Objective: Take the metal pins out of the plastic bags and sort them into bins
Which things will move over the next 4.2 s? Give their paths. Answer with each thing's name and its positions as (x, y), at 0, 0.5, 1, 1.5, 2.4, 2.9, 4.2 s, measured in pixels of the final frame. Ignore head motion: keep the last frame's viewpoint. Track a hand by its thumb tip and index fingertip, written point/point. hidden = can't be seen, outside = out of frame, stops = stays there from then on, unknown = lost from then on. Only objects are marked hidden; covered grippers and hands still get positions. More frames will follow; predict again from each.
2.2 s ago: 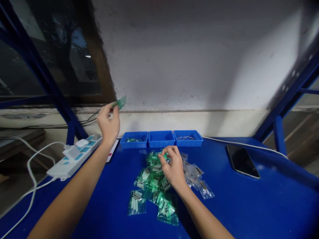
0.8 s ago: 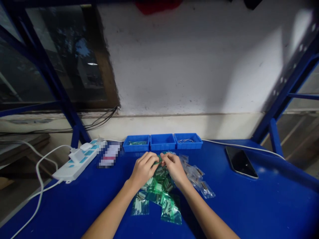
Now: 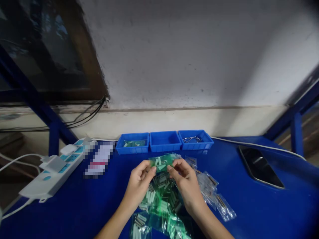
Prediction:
green plastic bag of pins: (161, 163) (166, 168) (164, 167) (160, 165) (159, 168) (164, 165) (163, 169)
left hand: (155, 165)/(154, 168) (155, 174)/(165, 172) (151, 163)/(156, 168) (151, 163)/(153, 165) (147, 158)/(156, 169) (157, 169)/(160, 168) (150, 167)/(152, 166)
right hand: (168, 166)/(174, 169) (171, 165)/(172, 160) (167, 170)/(172, 174) (166, 179)/(162, 174) (170, 173)/(167, 172) (172, 162)/(168, 171) (173, 159)/(166, 170)

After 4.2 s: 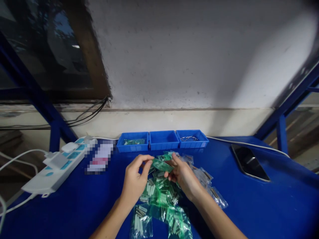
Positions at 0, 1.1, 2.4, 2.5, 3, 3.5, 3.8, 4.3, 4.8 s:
left hand: (151, 162)/(152, 161) (153, 164)/(160, 160) (152, 168)/(159, 168) (152, 167)/(157, 167) (155, 160)/(156, 164) (155, 170)/(165, 169) (154, 165)/(158, 166) (153, 160)/(154, 162) (160, 169)/(166, 166)
right hand: (171, 155)/(165, 165) (171, 157)/(168, 165) (169, 157)/(170, 164) (168, 159)/(170, 161) (169, 170)/(163, 169) (168, 160)/(169, 164) (170, 161)/(173, 159) (169, 168)/(165, 167) (174, 154)/(168, 163)

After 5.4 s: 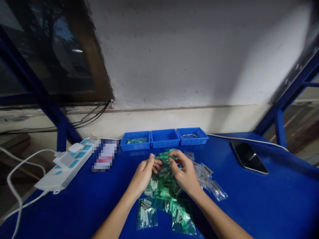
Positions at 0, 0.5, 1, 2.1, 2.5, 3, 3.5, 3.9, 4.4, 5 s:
green plastic bag of pins: (164, 159) (161, 155) (164, 159) (119, 107) (143, 135) stops
pale green plastic bag of pins: hidden hidden hidden (155, 161) (155, 161) (153, 157) (172, 166) (176, 157) (167, 170) (178, 171)
left hand: (154, 154)/(161, 164) (157, 157)/(158, 155) (157, 155)/(161, 159) (118, 116)/(118, 110) (156, 161)/(153, 155) (152, 160)/(149, 154) (165, 169)/(169, 171) (164, 162)/(166, 163) (162, 161)/(161, 161) (171, 175)/(175, 175)
right hand: (171, 159)/(168, 158) (170, 163)/(163, 158) (168, 159)/(163, 157) (181, 163)/(182, 167) (181, 155)/(179, 153) (175, 167)/(170, 169) (174, 162)/(174, 158) (182, 158)/(181, 155) (172, 180)/(168, 179) (178, 157)/(174, 168)

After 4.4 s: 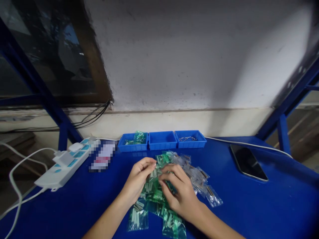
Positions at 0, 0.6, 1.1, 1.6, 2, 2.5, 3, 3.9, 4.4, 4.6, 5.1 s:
pale green plastic bag of pins: (157, 173) (167, 174) (171, 168) (164, 165) (170, 172) (167, 167) (161, 164) (164, 165) (167, 162) (161, 167) (161, 167)
left hand: (156, 163)/(155, 163) (163, 178)/(167, 178) (167, 181)/(173, 180) (158, 164)/(160, 169) (158, 173)/(168, 173) (154, 171)/(163, 171) (151, 159)/(158, 169) (155, 168)/(159, 166) (159, 167)/(163, 171) (150, 158)/(163, 170) (159, 166)/(162, 173)
right hand: (164, 183)/(159, 182) (170, 160)/(167, 171) (173, 162)/(173, 156) (172, 176)/(164, 173) (175, 161)/(170, 166) (173, 162)/(173, 162) (169, 170)/(167, 170) (173, 162)/(169, 170) (171, 164)/(174, 163) (170, 168)/(170, 170) (170, 170)/(169, 171)

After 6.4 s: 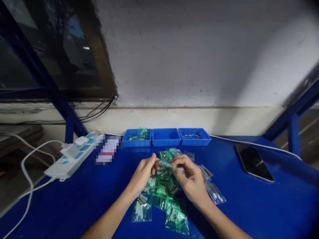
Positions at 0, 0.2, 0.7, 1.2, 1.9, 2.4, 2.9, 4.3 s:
pale green plastic bag of pins: (165, 164) (166, 162) (170, 163) (166, 164) (171, 162) (165, 163) (171, 160) (171, 163)
left hand: (156, 156)/(162, 165) (161, 160)/(163, 165) (160, 166)/(169, 165) (158, 157)/(164, 164) (163, 167)/(167, 163) (157, 158)/(160, 171) (161, 165)/(167, 161) (161, 168)/(172, 167)
right hand: (175, 168)/(173, 168) (176, 173)/(168, 171) (175, 160)/(174, 166) (175, 169)/(172, 169) (175, 160)/(176, 161) (173, 170)/(169, 169) (180, 156)/(172, 164) (177, 159)/(172, 164)

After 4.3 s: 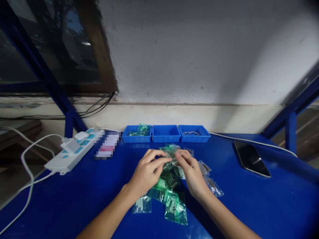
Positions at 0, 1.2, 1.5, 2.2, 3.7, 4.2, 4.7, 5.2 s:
pale green plastic bag of pins: (170, 157) (165, 158) (165, 158) (169, 155) (164, 159) (164, 158) (169, 159) (168, 161)
left hand: (161, 162)/(172, 160) (160, 157)/(161, 156) (158, 157)/(161, 157) (161, 155)/(165, 159) (155, 149)/(161, 155) (158, 156)/(159, 151) (160, 164)/(167, 162) (160, 156)/(161, 169)
right hand: (177, 153)/(172, 158) (223, 143)/(234, 145) (206, 142)/(208, 140) (175, 160)/(175, 157) (171, 163)/(172, 165) (175, 163)/(171, 157) (176, 157)/(177, 158) (176, 163)/(176, 167)

